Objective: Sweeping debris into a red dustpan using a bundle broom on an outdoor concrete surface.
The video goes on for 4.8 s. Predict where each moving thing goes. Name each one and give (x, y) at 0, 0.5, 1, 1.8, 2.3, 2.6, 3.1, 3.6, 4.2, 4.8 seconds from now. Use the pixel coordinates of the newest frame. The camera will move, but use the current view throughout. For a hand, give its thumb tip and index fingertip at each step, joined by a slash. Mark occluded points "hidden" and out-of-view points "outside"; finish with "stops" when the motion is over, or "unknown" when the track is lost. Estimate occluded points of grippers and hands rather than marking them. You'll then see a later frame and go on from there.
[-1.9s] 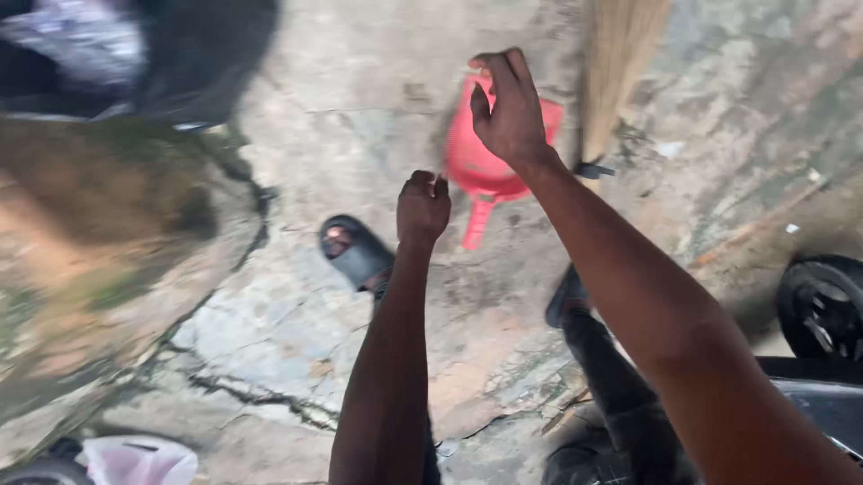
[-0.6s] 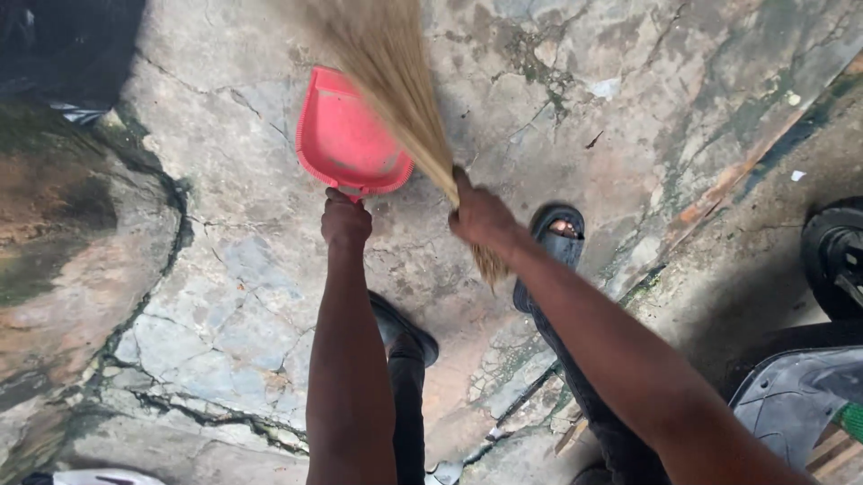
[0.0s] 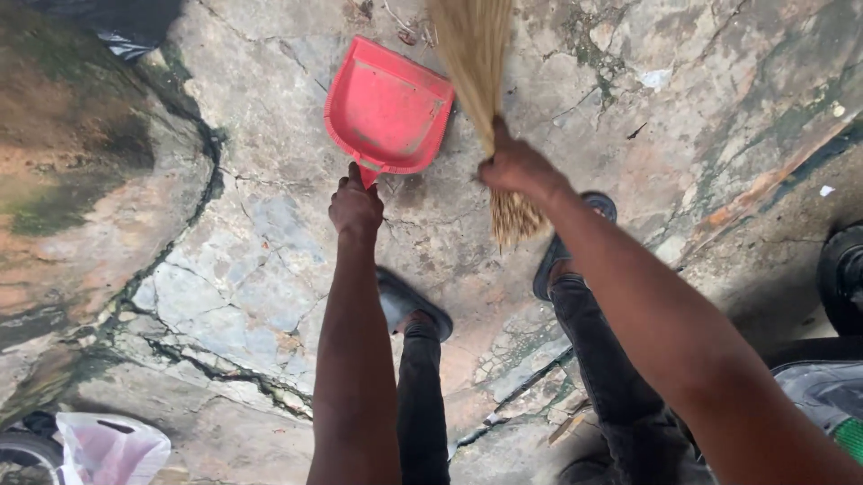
red plastic dustpan: (388, 110) (387, 110) (370, 134) outside outside outside outside outside (254, 208) (267, 158)
straw bundle broom: (476, 74) (508, 134) (425, 209) (343, 77) outside outside outside outside (462, 95) (428, 107)
left hand: (376, 186)/(354, 164) (372, 182)/(350, 162) (365, 195)/(341, 173) (119, 137)/(101, 120) outside/(34, 73) outside/(5, 28) outside outside/(13, 71) (288, 265)/(263, 250) (281, 226)/(254, 204)
right hand: (480, 172)/(504, 111) (515, 233)/(548, 167) (465, 294)/(473, 229) (389, 208)/(421, 123) (205, 170)/(217, 44) (52, 125)/outside (101, 152)/(95, 4) (115, 177)/(162, 56) (455, 180)/(494, 138) (440, 174)/(463, 129)

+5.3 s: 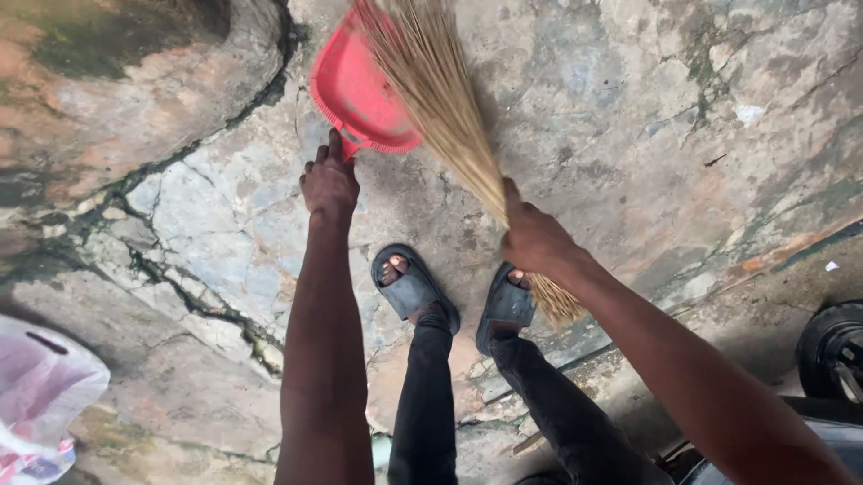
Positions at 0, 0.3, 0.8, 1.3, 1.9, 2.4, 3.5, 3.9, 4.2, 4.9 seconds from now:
red plastic dustpan: (369, 84) (389, 101) (378, 95) (382, 109) (370, 124) (386, 86) outside outside outside outside
straw bundle broom: (461, 141) (605, 111) (436, 186) (458, 144) (468, 167) (574, 133) outside stops
left hand: (355, 161)/(335, 127) (358, 182)/(340, 148) (357, 174)/(341, 137) (359, 186)/(339, 153) (348, 193)/(329, 163) (365, 192)/(337, 163) outside outside outside outside
right hand: (507, 246)/(509, 173) (567, 189)/(613, 151) (445, 291)/(466, 237) (467, 242)/(484, 182) (491, 262)/(496, 203) (566, 243)/(608, 176) outside outside outside (501, 32)/(523, 50)

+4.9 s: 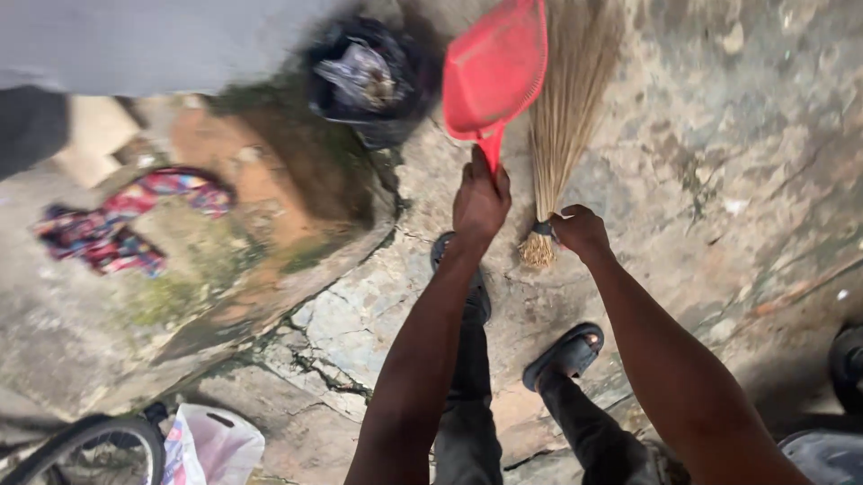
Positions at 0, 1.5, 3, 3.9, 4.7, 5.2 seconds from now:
red plastic dustpan: (495, 70) (530, 114) stops
straw bundle broom: (561, 128) (825, 272) (692, 296) (674, 315) (678, 255) (830, 271)
left hand: (504, 169)/(476, 143) (823, 358)/(820, 314) (648, 329)/(642, 315) (598, 334)/(597, 321) (643, 326)/(643, 313) (771, 288)/(772, 271)
right hand: (549, 215)/(563, 215) (757, 274)/(749, 282) (634, 326)/(650, 315) (619, 316)/(635, 310) (642, 270)/(665, 256) (753, 290)/(800, 277)

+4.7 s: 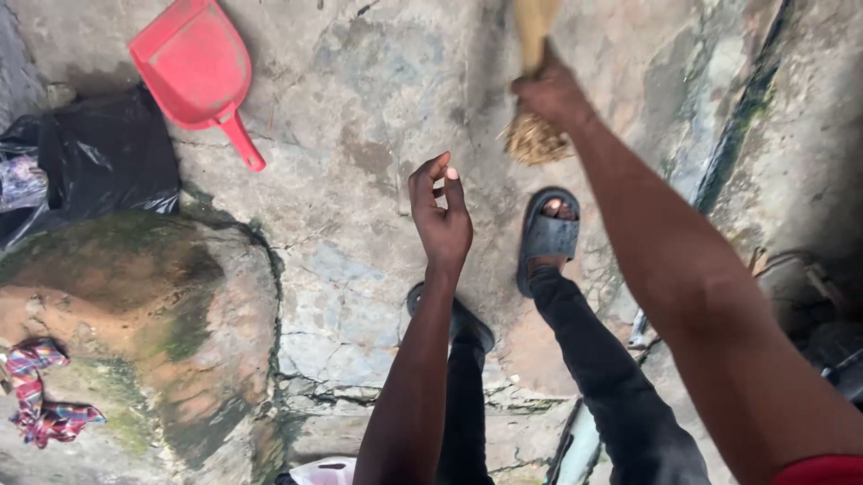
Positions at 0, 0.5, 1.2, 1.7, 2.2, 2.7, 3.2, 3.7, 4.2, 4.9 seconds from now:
red plastic dustpan: (193, 65) (193, 65) (193, 65) (193, 65) (193, 65) (193, 65) (193, 65) (246, 74) (317, 272) (328, 290)
straw bundle broom: (534, 30) outside outside outside outside outside outside outside (437, 206) (435, 206)
left hand: (452, 173)/(448, 156) outside outside outside outside outside/(311, 0) (287, 128)/(239, 165) (329, 136)/(322, 143) (414, 240)/(410, 252) (422, 276)/(419, 285)
right hand: (514, 86)/(540, 42) outside (504, 2)/outside outside outside outside (356, 47)/(336, 1) (427, 81)/(415, 50) (489, 202)/(491, 196) (472, 220)/(481, 213)

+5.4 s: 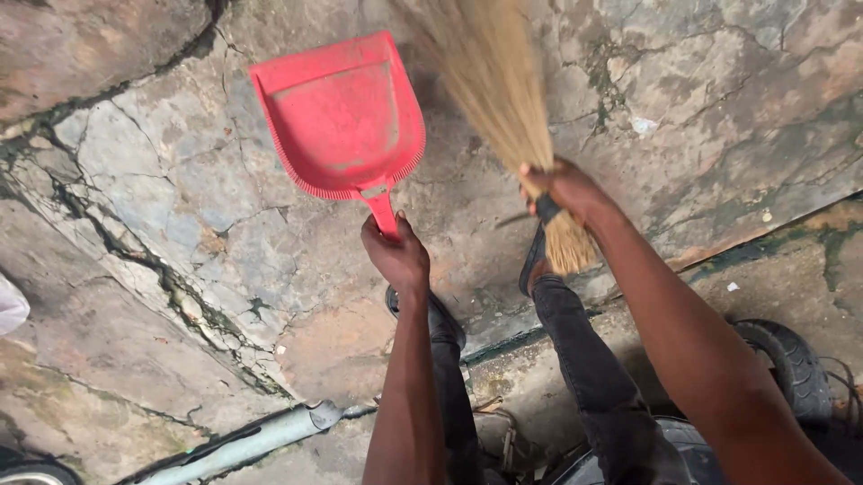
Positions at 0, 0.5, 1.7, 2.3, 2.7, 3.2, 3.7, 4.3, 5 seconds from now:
red plastic dustpan: (341, 119) (397, 58) outside (434, 38) (455, 35) (428, 62) (405, 79) (395, 80) (367, 89)
straw bundle broom: (510, 110) (532, 87) (511, 0) (564, 6) (526, 104) (495, 93) (587, 88) (548, 106) (482, 142)
left hand: (400, 214)/(382, 214) (438, 157)/(423, 159) (356, 72)/(339, 63) (382, 125)/(374, 103) (422, 125)/(410, 115) (401, 142)/(389, 129) (367, 158)/(352, 143) (363, 159)/(348, 150) (353, 182)/(341, 166)
right hand: (520, 168)/(520, 171) (563, 123)/(568, 102) (460, 72)/(486, 57) (548, 71)/(580, 18) (549, 211)/(569, 146) (514, 187)/(524, 132) (554, 162)/(595, 117) (516, 186)/(571, 142) (501, 260)/(518, 191)

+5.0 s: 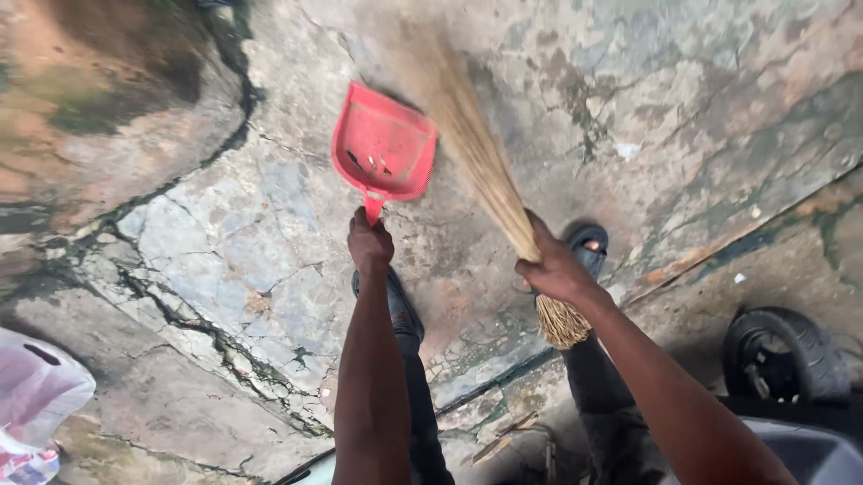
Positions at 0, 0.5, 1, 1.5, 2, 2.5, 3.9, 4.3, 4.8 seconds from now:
red plastic dustpan: (384, 144) (291, 46) outside outside outside outside outside outside outside
straw bundle broom: (485, 175) (432, 65) outside outside outside outside (743, 4) outside outside
left hand: (380, 220)/(368, 209) (293, 180)/(283, 158) (191, 61)/(186, 47) outside outside outside (588, 11)/outside outside outside
right hand: (516, 268)/(520, 210) (416, 181)/(435, 138) (372, 24)/outside outside outside outside (660, 53)/(712, 59) (828, 39)/(852, 55) outside

